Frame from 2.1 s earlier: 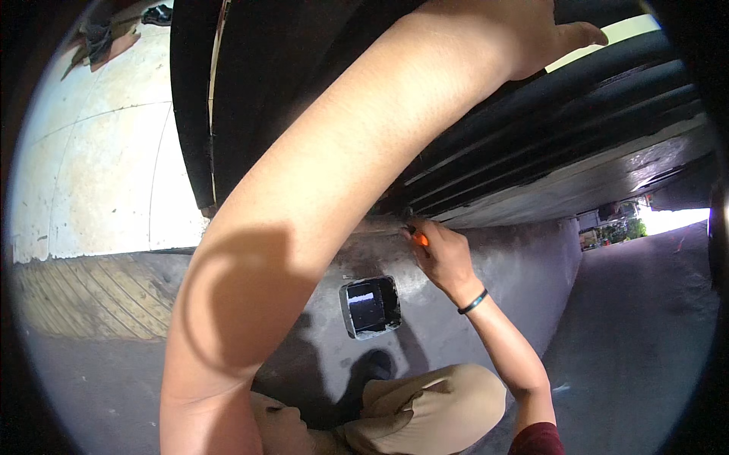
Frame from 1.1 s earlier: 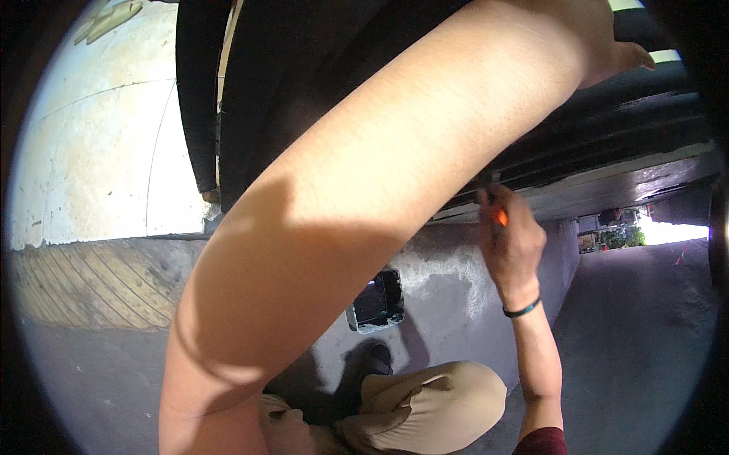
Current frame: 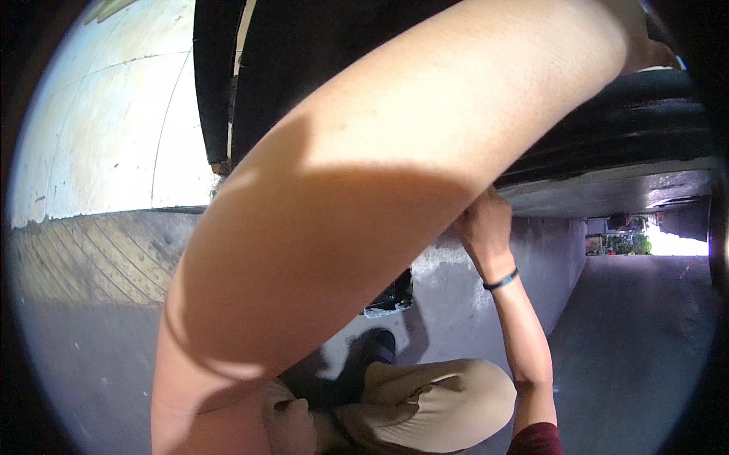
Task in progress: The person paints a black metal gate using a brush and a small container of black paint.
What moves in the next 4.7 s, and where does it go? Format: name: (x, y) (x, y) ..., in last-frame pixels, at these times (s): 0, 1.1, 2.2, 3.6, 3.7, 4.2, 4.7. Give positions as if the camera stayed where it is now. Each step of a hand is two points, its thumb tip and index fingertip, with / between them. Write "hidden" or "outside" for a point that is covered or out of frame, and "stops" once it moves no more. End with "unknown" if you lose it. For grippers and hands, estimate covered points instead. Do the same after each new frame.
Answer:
orange-handled paintbrush: hidden (509, 181) (583, 158) (567, 155) (532, 162) (657, 156) (592, 190)
right hand: (452, 188)/(460, 177) (498, 201)/(504, 187) (564, 172)/(576, 163) (542, 171)/(557, 160) (511, 183)/(526, 171) (644, 159)/(658, 161) (585, 216)/(597, 203)

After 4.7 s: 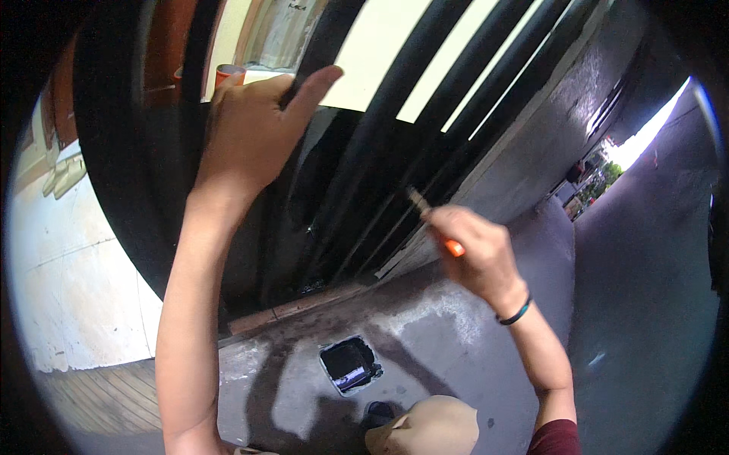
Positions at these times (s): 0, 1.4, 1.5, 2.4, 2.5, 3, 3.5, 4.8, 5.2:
orange-handled paintbrush: (427, 213) (398, 349) (395, 350) (355, 289) (342, 292) (382, 260) (427, 158) (346, 281) (351, 243)
left hand: (333, 75)/(284, 123) (188, 25)/(160, 3) (186, 23)/(158, 3) (230, 22)/outside (231, 20)/outside (252, 29)/(208, 21) (302, 54)/(261, 82) (290, 46)/(245, 67) (279, 46)/(228, 59)
right hand: (439, 236)/(433, 221) (408, 348)/(401, 347) (404, 350)/(398, 347) (352, 302)/(357, 289) (341, 301)/(343, 290) (375, 285)/(387, 262) (418, 196)/(430, 169) (345, 302)/(348, 288) (348, 284)/(355, 261)

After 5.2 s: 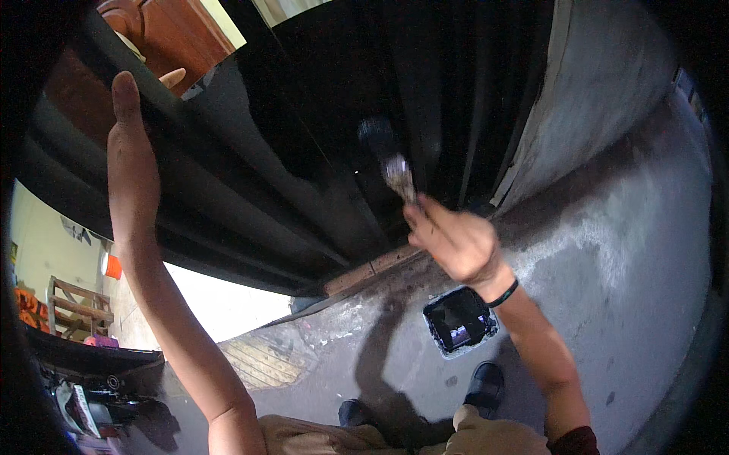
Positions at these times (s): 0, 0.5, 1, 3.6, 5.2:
orange-handled paintbrush: (403, 184) (416, 231) (409, 228) (486, 332) (455, 175)
left hand: (122, 88)/(159, 89) (120, 94)/(119, 82) (124, 85)/(132, 84) unknown
right hand: (413, 238)/(408, 211) (426, 249)/(416, 237) (425, 253)/(414, 236) (486, 342)/(490, 334) (459, 182)/(446, 171)

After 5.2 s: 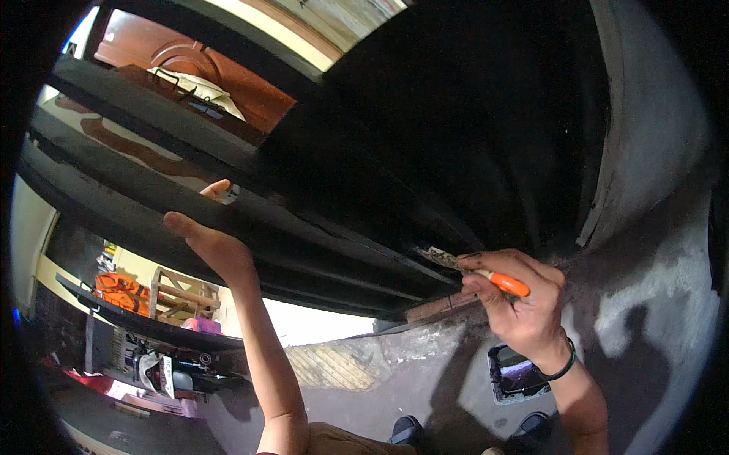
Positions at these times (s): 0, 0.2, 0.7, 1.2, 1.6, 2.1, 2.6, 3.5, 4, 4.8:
orange-handled paintbrush: (467, 267) (395, 205) (419, 222) (437, 231) (427, 238) (418, 227) (462, 261) (467, 265) (475, 274) (483, 278)
left hand: (163, 224)/(218, 190) (165, 222)/(224, 185) (172, 220)/(226, 188) (168, 224)/(224, 187) (165, 226)/(220, 187) (166, 225)/(223, 185) (158, 228)/(204, 186) (158, 225)/(157, 210) (152, 221)/(151, 209) (157, 220)/(155, 203)
right hand: (464, 281)/(463, 259) (404, 239)/(401, 200) (429, 232)/(423, 211) (438, 239)/(432, 221) (432, 248)/(422, 222) (423, 236)/(414, 204) (467, 264)/(459, 248) (484, 270)/(474, 261) (488, 285)/(476, 267) (498, 281)/(489, 273)

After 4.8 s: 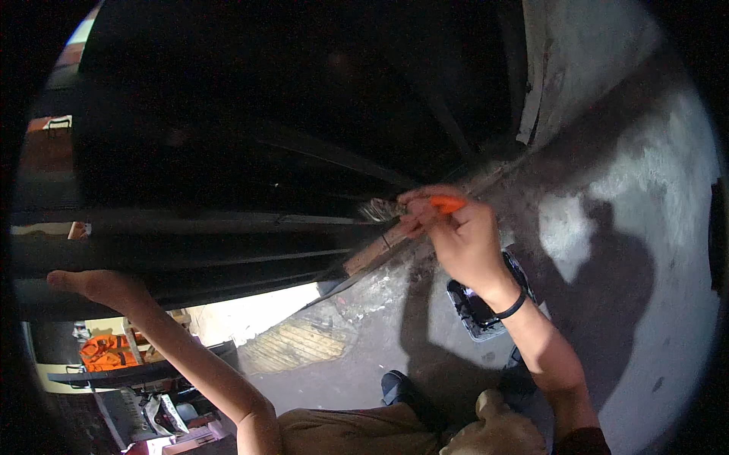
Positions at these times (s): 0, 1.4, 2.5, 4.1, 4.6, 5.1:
orange-handled paintbrush: (404, 208) (428, 206) (431, 250) (507, 297) (508, 316) (523, 302)
left hand: (52, 284)/(59, 262) (52, 290)/(67, 231) (87, 226)/(73, 224) (40, 252)/(102, 214) (53, 242)/(73, 222) (58, 327)/(56, 308)
right hand: (425, 208)/(412, 200) (434, 206)/(426, 199) (445, 259)/(442, 246) (512, 293)/(522, 290) (514, 319)/(517, 309) (529, 310)/(532, 300)

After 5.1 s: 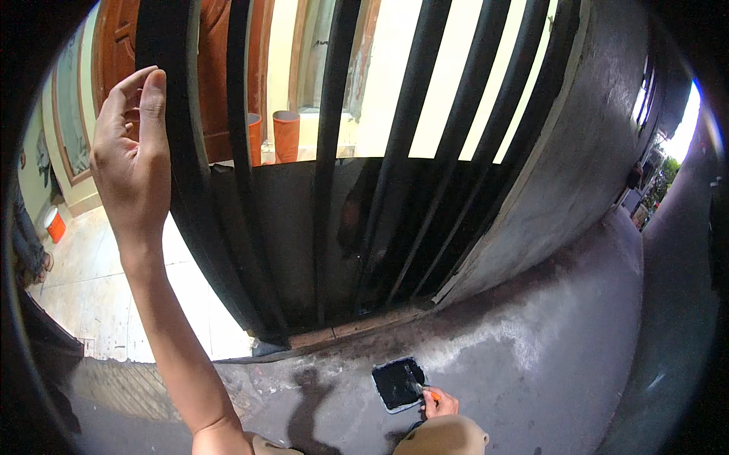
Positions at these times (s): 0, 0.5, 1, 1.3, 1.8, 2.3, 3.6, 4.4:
orange-handled paintbrush: (421, 389) (437, 395) (440, 373) (403, 293) (389, 237) (403, 205) (385, 223) (366, 258)
left hand: (163, 81)/(155, 70) (251, 102)/(205, 63) (282, 117)/(213, 86) (250, 100)/(199, 87) (208, 99)/(223, 107) (200, 99)/(224, 107) (209, 102)/(227, 108) (211, 100)/(227, 108)
right hand: (427, 393)/(427, 389) (448, 390)/(444, 392) (461, 370)/(448, 371) (412, 305)/(411, 291) (397, 253)/(387, 237) (420, 225)/(396, 210) (393, 228)/(380, 223) (362, 278)/(370, 259)

